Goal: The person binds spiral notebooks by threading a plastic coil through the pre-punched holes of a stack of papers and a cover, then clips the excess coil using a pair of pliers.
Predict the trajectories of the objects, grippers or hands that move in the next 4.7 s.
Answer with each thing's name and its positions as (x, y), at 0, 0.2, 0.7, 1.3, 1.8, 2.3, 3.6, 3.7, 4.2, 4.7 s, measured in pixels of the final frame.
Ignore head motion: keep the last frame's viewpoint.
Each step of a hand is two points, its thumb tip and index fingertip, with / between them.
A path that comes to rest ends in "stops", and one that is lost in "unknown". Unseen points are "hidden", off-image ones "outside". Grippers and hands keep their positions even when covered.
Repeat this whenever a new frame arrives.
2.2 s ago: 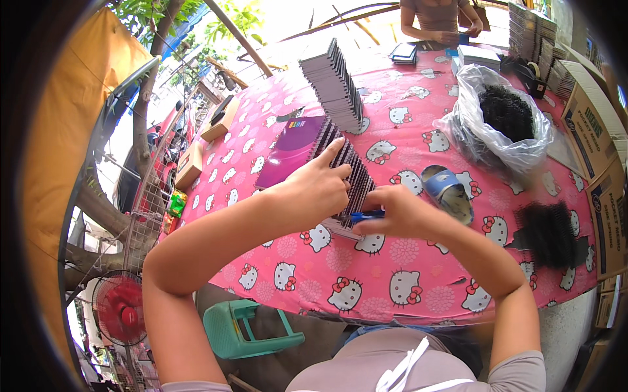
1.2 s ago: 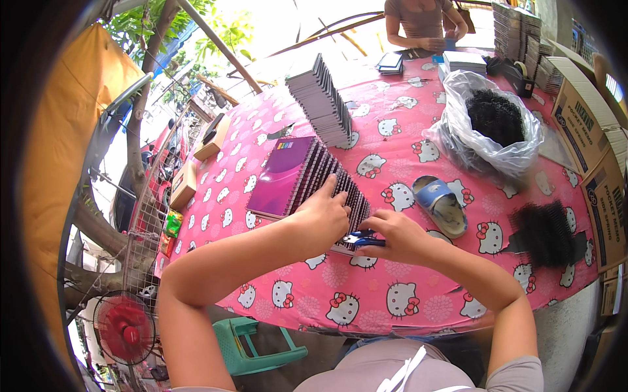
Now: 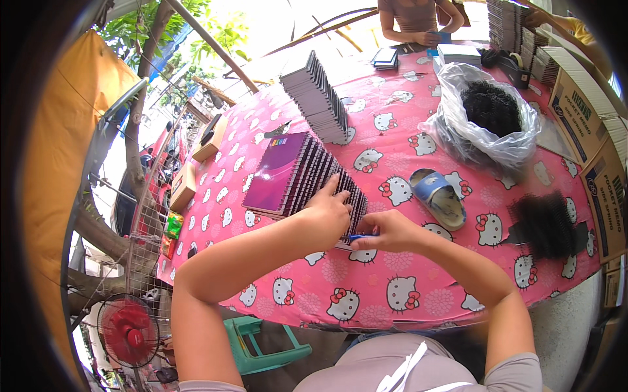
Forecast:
blue-handled pliers: (361, 237) (358, 236) (365, 237) (366, 237) (361, 237) (376, 240) (376, 245) (377, 244) (373, 242) (369, 239)
left hand: (322, 234)/(342, 218) (323, 231)/(340, 217) (326, 231)/(342, 216) (332, 233)/(346, 218) (333, 233)/(344, 220) (333, 235)/(344, 222) (337, 237)/(341, 225) (341, 236)/(346, 225) (338, 240)/(348, 225) (334, 240)/(344, 228)
right hand: (355, 245)/(365, 235) (359, 247)/(362, 222) (362, 249)/(366, 226) (364, 248)/(368, 226) (364, 244)/(373, 236) (364, 244)/(380, 242) (363, 240)/(377, 242) (364, 242)/(377, 241) (367, 246)/(381, 241) (373, 251)/(371, 227)

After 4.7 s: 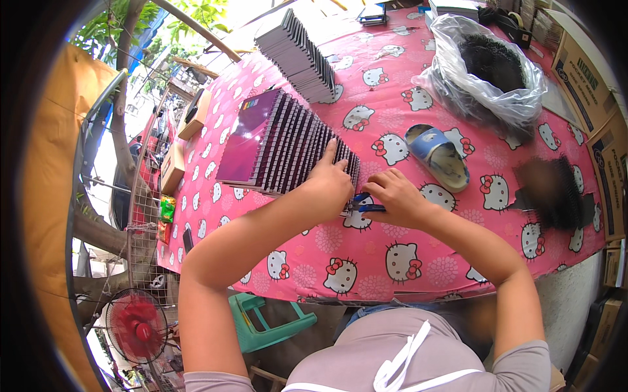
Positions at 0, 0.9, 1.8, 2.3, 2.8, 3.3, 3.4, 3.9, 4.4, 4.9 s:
blue-handled pliers: (363, 204) (359, 203) (368, 205) (368, 206) (368, 207) (372, 205) (374, 207) (380, 213) (370, 209) (368, 210)
left hand: (325, 206)/(335, 193) (333, 206)/(343, 187) (337, 207)/(346, 192) (338, 205)/(340, 196) (341, 204)/(350, 189) (344, 208)/(353, 193) (342, 207)/(351, 193) (347, 207)/(356, 194) (340, 243)/(346, 216) (292, 239)/(269, 223)
right hand: (368, 216)/(365, 190) (362, 211)/(370, 203) (368, 218)/(369, 194) (364, 214)/(375, 207) (373, 219)/(371, 194) (372, 220)/(377, 199) (380, 220)/(377, 193) (365, 208)/(381, 206) (373, 220)/(373, 197) (370, 218)/(379, 204)

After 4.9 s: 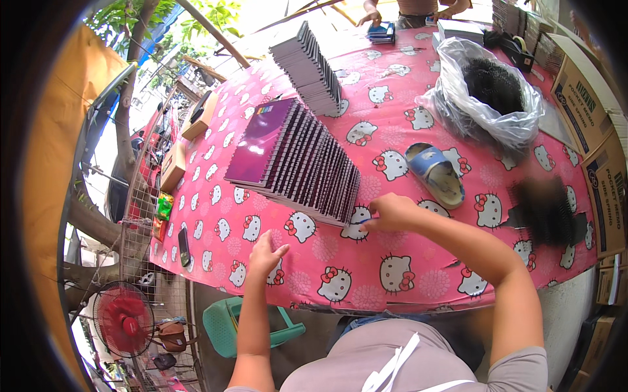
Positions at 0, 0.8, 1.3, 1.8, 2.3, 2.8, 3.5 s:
blue-handled pliers: (366, 222) (364, 222) (367, 218) (381, 234) (401, 243) stops
stack of purple spiral notebooks: (294, 163) (294, 163) (294, 163) (294, 163) (306, 166) (319, 167) (325, 167)
right hand: (367, 230)/(376, 217) (363, 227)/(379, 219) (367, 230)/(373, 213) (379, 246)/(389, 222) (362, 217)/(362, 195) (372, 194)/(361, 186) (384, 187)/(390, 188)

